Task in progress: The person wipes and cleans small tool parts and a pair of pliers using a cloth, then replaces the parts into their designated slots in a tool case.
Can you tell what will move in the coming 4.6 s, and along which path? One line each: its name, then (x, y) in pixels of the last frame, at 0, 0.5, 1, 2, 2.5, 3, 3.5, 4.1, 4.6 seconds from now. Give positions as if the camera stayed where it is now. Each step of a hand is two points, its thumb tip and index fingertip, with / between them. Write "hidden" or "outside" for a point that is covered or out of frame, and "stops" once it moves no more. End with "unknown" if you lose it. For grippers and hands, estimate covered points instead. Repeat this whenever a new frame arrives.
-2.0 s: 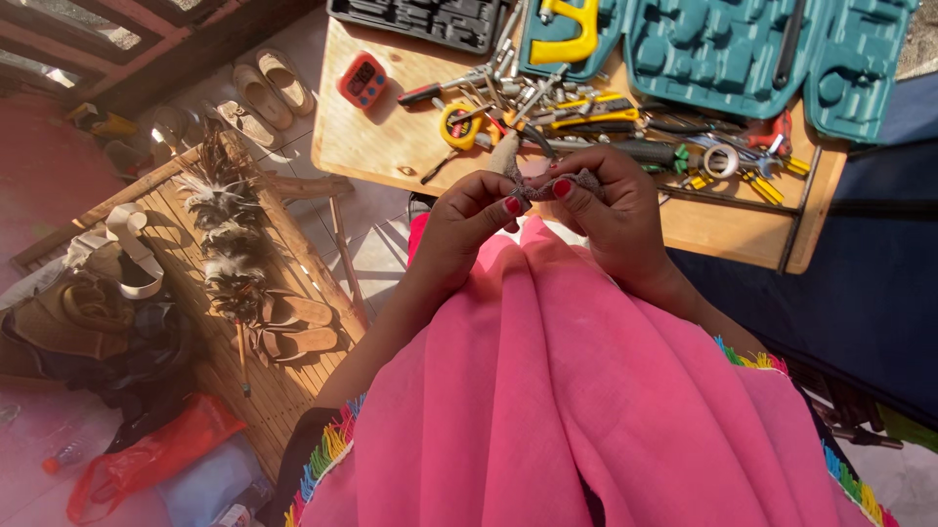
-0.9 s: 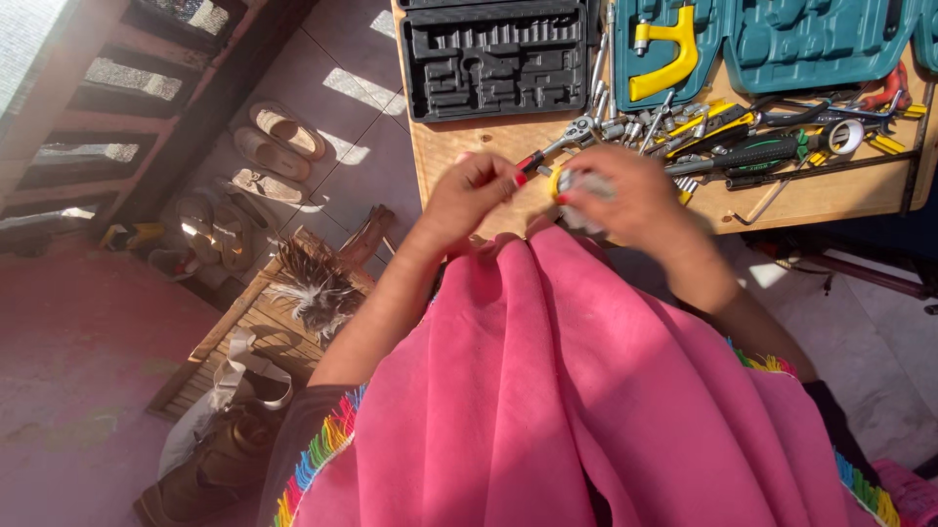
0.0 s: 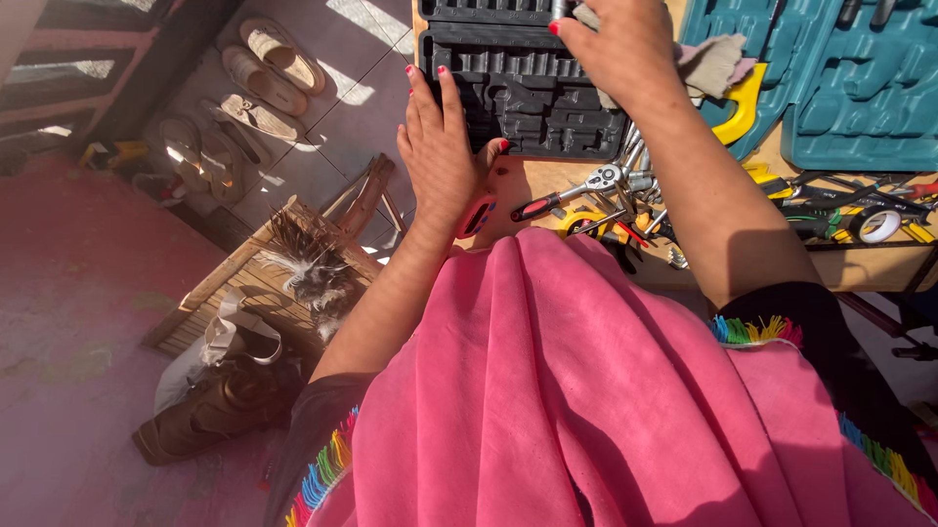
grey-pink cleaning cloth: (706, 66) hidden hidden (719, 81) (642, 92) (652, 73) (653, 83) (729, 136) (685, 243)
small chrome socket: (560, 9) hidden hidden (582, 65) (499, 80) (540, 65) (561, 34) stops
left hand: (503, 146)/(437, 69) (503, 144)/(441, 66) (502, 141)/(441, 64) (500, 144)/(443, 67) (498, 146)/(440, 68) (499, 143)/(437, 67) (501, 146)/(442, 68) (510, 124)/(453, 48) (650, 243)/(657, 204)

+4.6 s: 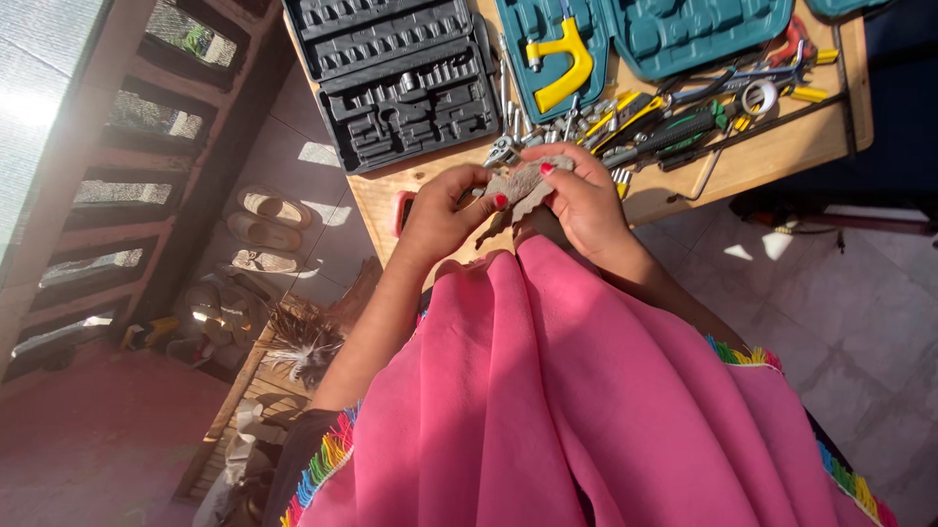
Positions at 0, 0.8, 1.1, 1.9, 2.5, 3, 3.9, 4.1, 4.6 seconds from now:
grey-pink cleaning cloth: (516, 190) (722, 99) (662, 118) (695, 46) (692, 133) (712, 157) (576, 241) (544, 248) (515, 282)
small chrome socket: hidden hidden hidden (605, 77) (670, 107) (673, 121) (538, 291) (508, 295) (513, 306)
left hand: (496, 202)/(487, 170) (568, 148)/(567, 146) (567, 161)/(565, 158) (556, 161)/(554, 161) (657, 108)/(659, 86) (674, 138)/(667, 103) (540, 310)/(535, 277) (512, 308)/(510, 283) (509, 310)/(513, 295)
right hand: (551, 169)/(533, 152) (728, 100)/(719, 68) (654, 106)/(654, 112) (613, 87)/(616, 77) (690, 113)/(683, 105) (701, 116)/(679, 108) (599, 248)/(582, 190) (584, 232)/(550, 208) (523, 297)/(505, 248)

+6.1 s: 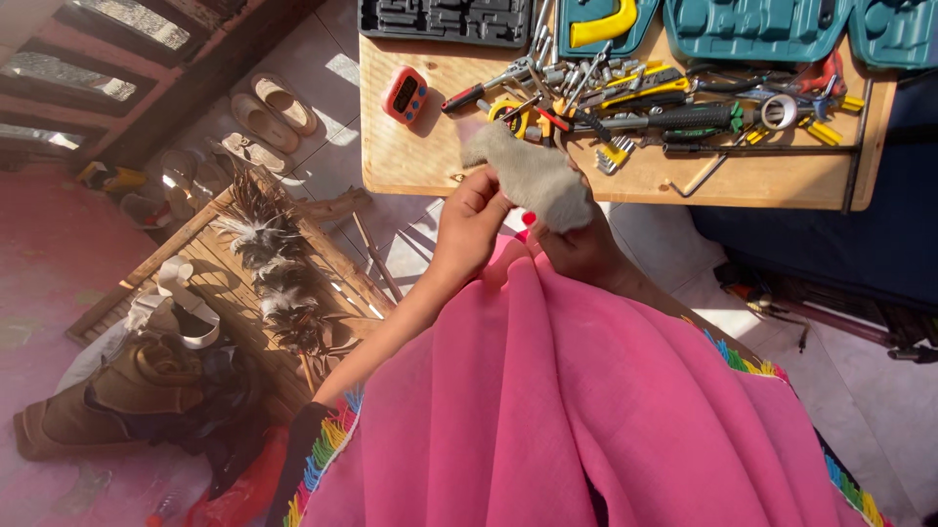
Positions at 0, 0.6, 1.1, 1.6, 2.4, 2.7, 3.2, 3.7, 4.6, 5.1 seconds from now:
grey-pink cleaning cloth: (531, 176) (571, 131) (565, 116) (506, 89) (486, 93) (479, 75) (450, 64) (442, 57) (590, 85) (656, 92)
red digital timer: (406, 95) (406, 95) (406, 95) (383, 90) (361, 61) (376, 57) stops
left hand: (509, 187)/(517, 170) (556, 155)/(561, 146) (543, 141)/(554, 153) (371, 91)/(361, 84) (338, 47)/(320, 27) (432, 82)/(435, 91) (426, 82)/(433, 85) (432, 83)/(438, 78) (556, 97)/(561, 88) (637, 111)/(635, 105)
right hand: (537, 223)/(534, 195) (593, 166)/(582, 150) (568, 148)/(557, 145) (503, 106)/(495, 104) (484, 105)/(479, 95) (472, 96)/(463, 86) (453, 96)/(447, 96) (444, 88)/(441, 86) (587, 110)/(573, 101) (660, 127)/(649, 129)

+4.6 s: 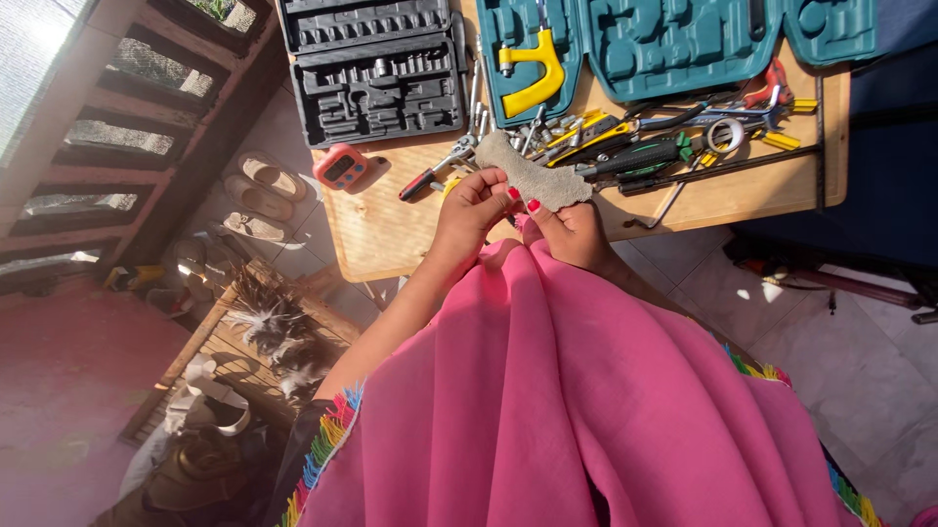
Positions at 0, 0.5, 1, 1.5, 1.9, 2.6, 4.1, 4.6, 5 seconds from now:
grey-pink cleaning cloth: (533, 176) (600, 166) (642, 169) (663, 167) (677, 177) (685, 186) (521, 179) (520, 181) (507, 195)
small chrome socket: hidden hidden (624, 180) (643, 184) (660, 190) (663, 200) hidden (498, 199) hidden
left hand: (504, 189)/(508, 177) (585, 186)/(583, 179) (630, 186)/(619, 169) (644, 195)/(636, 172) (664, 203)/(659, 177) (669, 213)/(670, 174) (492, 190)/(490, 185) (491, 205)/(496, 194) (488, 217)/(493, 209)
right hand: (533, 205)/(520, 196) (610, 199)/(601, 201) (655, 196)/(633, 190) (691, 178)/(659, 168) (692, 185)/(660, 173) (679, 195)/(651, 188) (543, 214)/(523, 197) (557, 189)/(532, 181) (529, 232)/(508, 208)

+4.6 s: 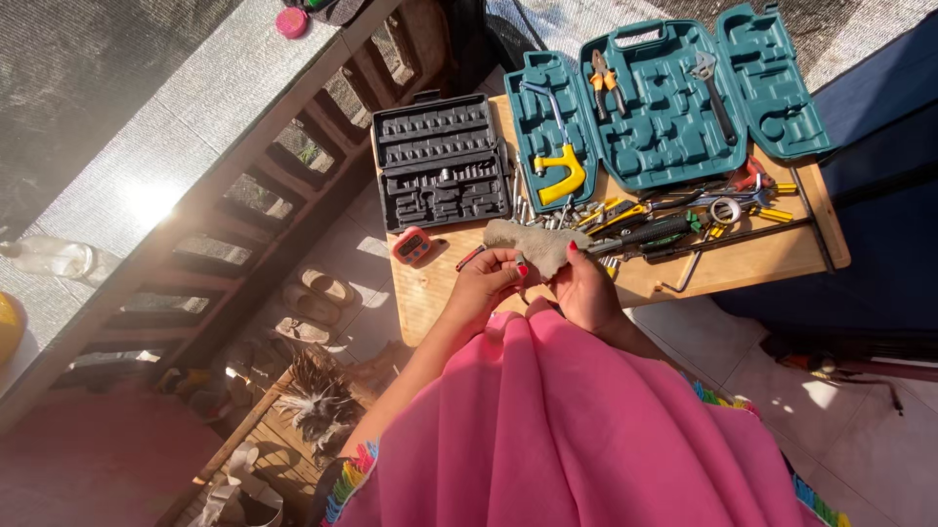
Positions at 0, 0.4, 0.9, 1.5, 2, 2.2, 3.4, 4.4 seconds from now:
grey-pink cleaning cloth: (538, 246) (528, 257) (544, 262) (532, 259) (527, 267) (525, 264) (580, 268) (689, 294)
left hand: (515, 265)/(519, 257) (513, 277)/(517, 270) (523, 280)/(528, 275) (515, 279)/(515, 247) (522, 296)/(525, 260) (510, 286)/(517, 261) (563, 283)/(564, 276) (657, 291)/(656, 274)
right hand: (569, 251)/(548, 246) (548, 286)/(529, 267) (556, 291)/(539, 273) (549, 285)/(530, 269) (535, 293)/(519, 277) (538, 289)/(524, 280) (592, 295)/(581, 290) (707, 308)/(682, 292)

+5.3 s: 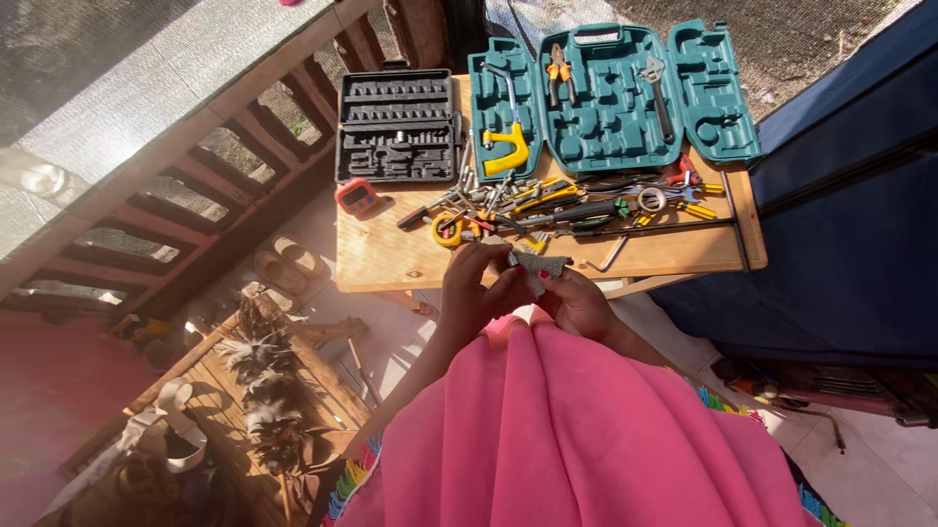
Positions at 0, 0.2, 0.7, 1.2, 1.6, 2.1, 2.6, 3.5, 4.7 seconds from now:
grey-pink cleaning cloth: (538, 268) (493, 271) (361, 305) (339, 287) (419, 258) (432, 197) (415, 223) (473, 145) (466, 154)
small chrome socket: (511, 259) (460, 266) (331, 309) (349, 281) (361, 262) (401, 210) (371, 194) (415, 144) (406, 131)
left hand: (512, 272)/(506, 248) (464, 278)/(455, 256) (337, 322)/(327, 302) (329, 308)/(321, 292) (361, 271)/(355, 253) (397, 218)/(395, 200) (370, 204)/(371, 185) (360, 198)/(358, 174) (359, 202)/(363, 183)
right hand: (546, 274)/(521, 260) (503, 281)/(477, 273) (371, 306)/(349, 302) (353, 322)/(340, 309) (438, 256)/(432, 255) (423, 204)/(424, 188) (404, 195)/(410, 195) (417, 152)/(418, 136) (417, 150)/(416, 120)

